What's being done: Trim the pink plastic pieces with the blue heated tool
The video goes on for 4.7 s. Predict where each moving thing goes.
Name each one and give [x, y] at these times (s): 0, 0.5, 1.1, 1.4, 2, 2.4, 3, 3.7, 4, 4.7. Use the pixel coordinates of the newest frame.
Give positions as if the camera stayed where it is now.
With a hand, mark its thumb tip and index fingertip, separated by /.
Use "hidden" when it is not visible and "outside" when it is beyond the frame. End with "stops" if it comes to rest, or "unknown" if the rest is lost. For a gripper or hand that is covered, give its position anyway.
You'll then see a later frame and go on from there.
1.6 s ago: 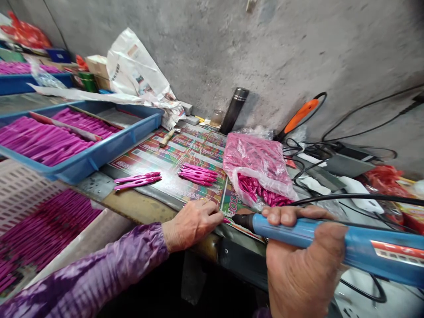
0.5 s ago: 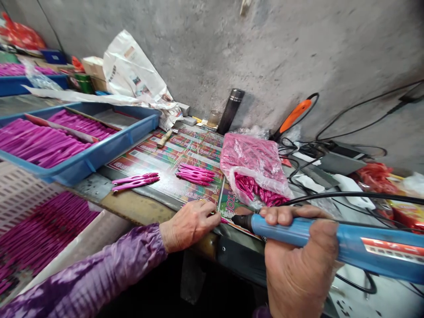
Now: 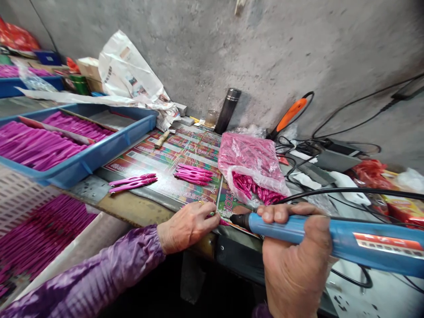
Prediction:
blue corded heated tool: [338, 238] [340, 241] [339, 242] [337, 242] [315, 231] [335, 239] [333, 245] stops
pink plastic piece: [223, 223] [223, 223] [222, 221] [223, 221] [211, 218] [213, 226] stops
left hand: [216, 222]/[216, 222] [215, 223]/[217, 223] [215, 221]/[212, 225] [215, 222]/[216, 222] [207, 218]/[205, 222] [206, 228]/[206, 232] [205, 227]/[212, 221] stops
right hand: [315, 213]/[297, 215] [317, 215]/[298, 218] [314, 215]/[297, 218] [312, 216]/[297, 218] [286, 209]/[277, 211] [320, 216]/[292, 215] [329, 227]/[290, 219] [331, 226]/[293, 221] [325, 224]/[292, 221] [316, 222]/[289, 220]

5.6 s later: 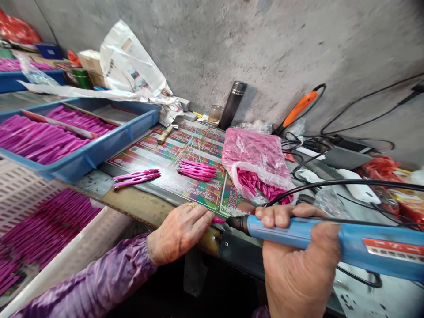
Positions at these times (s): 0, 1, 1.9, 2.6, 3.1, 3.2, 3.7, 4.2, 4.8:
blue corded heated tool: [346, 244] [364, 260] [355, 285] [312, 290] [286, 288] [285, 287] [278, 279] [244, 254] [251, 266]
pink plastic piece: [217, 220] [215, 216] [194, 242] [193, 265] [202, 246] stops
left hand: [208, 223]/[214, 221] [207, 217]/[207, 223] [204, 249]/[199, 255] [209, 255]/[201, 261] [211, 250]/[204, 259] [210, 249]/[204, 259] [213, 247]/[202, 259] [208, 249]/[204, 259] [206, 248]/[203, 258]
right hand: [329, 219]/[299, 217] [356, 235]/[309, 226] [341, 263]/[298, 242] [310, 285]/[279, 254] [320, 304]/[277, 266] [315, 300]/[275, 265] [299, 276]/[270, 262] [240, 242]/[235, 246] [250, 259]/[240, 243]

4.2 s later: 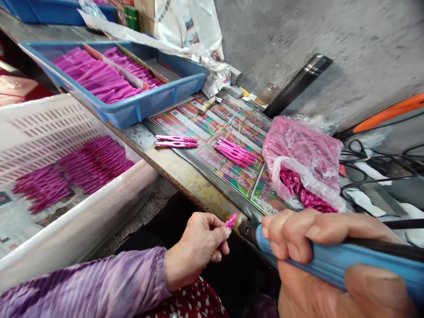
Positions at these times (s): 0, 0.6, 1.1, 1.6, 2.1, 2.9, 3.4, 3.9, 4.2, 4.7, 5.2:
blue corded heated tool: [361, 265] [371, 282] [348, 259] [344, 232] [378, 284] outside outside outside [412, 218] [392, 207] outside
pink plastic piece: [229, 224] [230, 223] [230, 222] [230, 223] [222, 222] [163, 138] hidden hidden hidden hidden hidden
pink plastic piece: hidden hidden hidden hidden hidden hidden hidden hidden [244, 160] [243, 161] [252, 197]
left hand: [231, 229]/[227, 236] [229, 226]/[227, 235] [228, 229]/[228, 237] [228, 228]/[228, 236] [220, 225]/[221, 230] [199, 145]/[199, 149] [241, 155]/[239, 160] [241, 156]/[239, 159] [239, 154]/[240, 154] [238, 165]/[241, 165] [246, 193]/[243, 196]

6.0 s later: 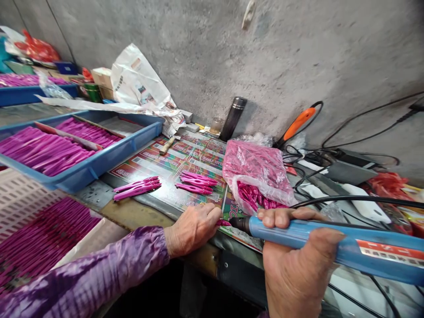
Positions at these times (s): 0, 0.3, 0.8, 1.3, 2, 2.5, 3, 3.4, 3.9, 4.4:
blue corded heated tool: [344, 245] [347, 248] [349, 251] [351, 253] [318, 240] [329, 245] [342, 252] [343, 252] [346, 254] [346, 256]
pink plastic piece: [224, 223] [225, 223] [224, 224] [224, 223] [214, 221] [215, 225] [214, 228] stops
left hand: [217, 221]/[216, 223] [218, 221]/[218, 223] [217, 221]/[215, 226] [216, 223]/[215, 226] [205, 223]/[205, 226] [209, 227]/[204, 232] [208, 229]/[204, 237] [207, 229]/[214, 225] stops
right hand: [340, 231]/[297, 220] [339, 230]/[297, 220] [349, 238]/[300, 223] [339, 232]/[304, 225] [302, 226]/[278, 219] [325, 228]/[289, 221] [376, 250]/[297, 225] [374, 251]/[296, 226] [373, 249]/[300, 227] [385, 254]/[304, 230]

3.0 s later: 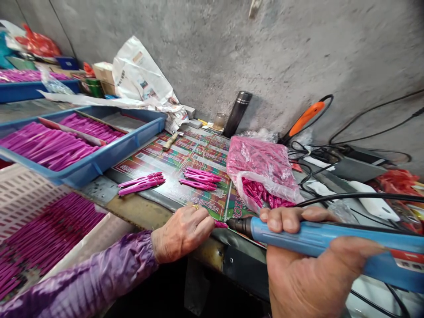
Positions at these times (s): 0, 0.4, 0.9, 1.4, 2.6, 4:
left hand: [213, 225]/[209, 233] [213, 225]/[219, 221] [212, 226]/[217, 222] stops
right hand: [404, 248]/[309, 221] [401, 249]/[308, 222] [397, 247]/[312, 223] [412, 253]/[317, 227] [404, 251]/[312, 227] [401, 255]/[309, 225]

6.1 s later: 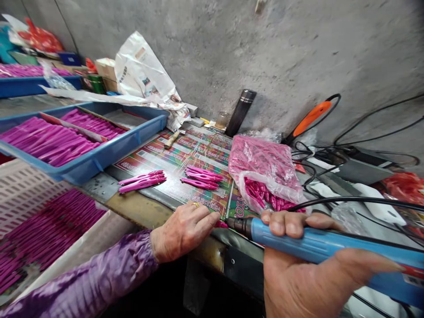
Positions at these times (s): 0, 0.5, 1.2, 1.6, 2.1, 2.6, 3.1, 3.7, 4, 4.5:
right hand: outside/[313, 229] [420, 267]/[309, 231] outside/[312, 235] outside/[312, 236] outside/[315, 237] outside/[315, 240] outside/[323, 240] outside/[323, 242] outside/[323, 240] outside/[322, 240]

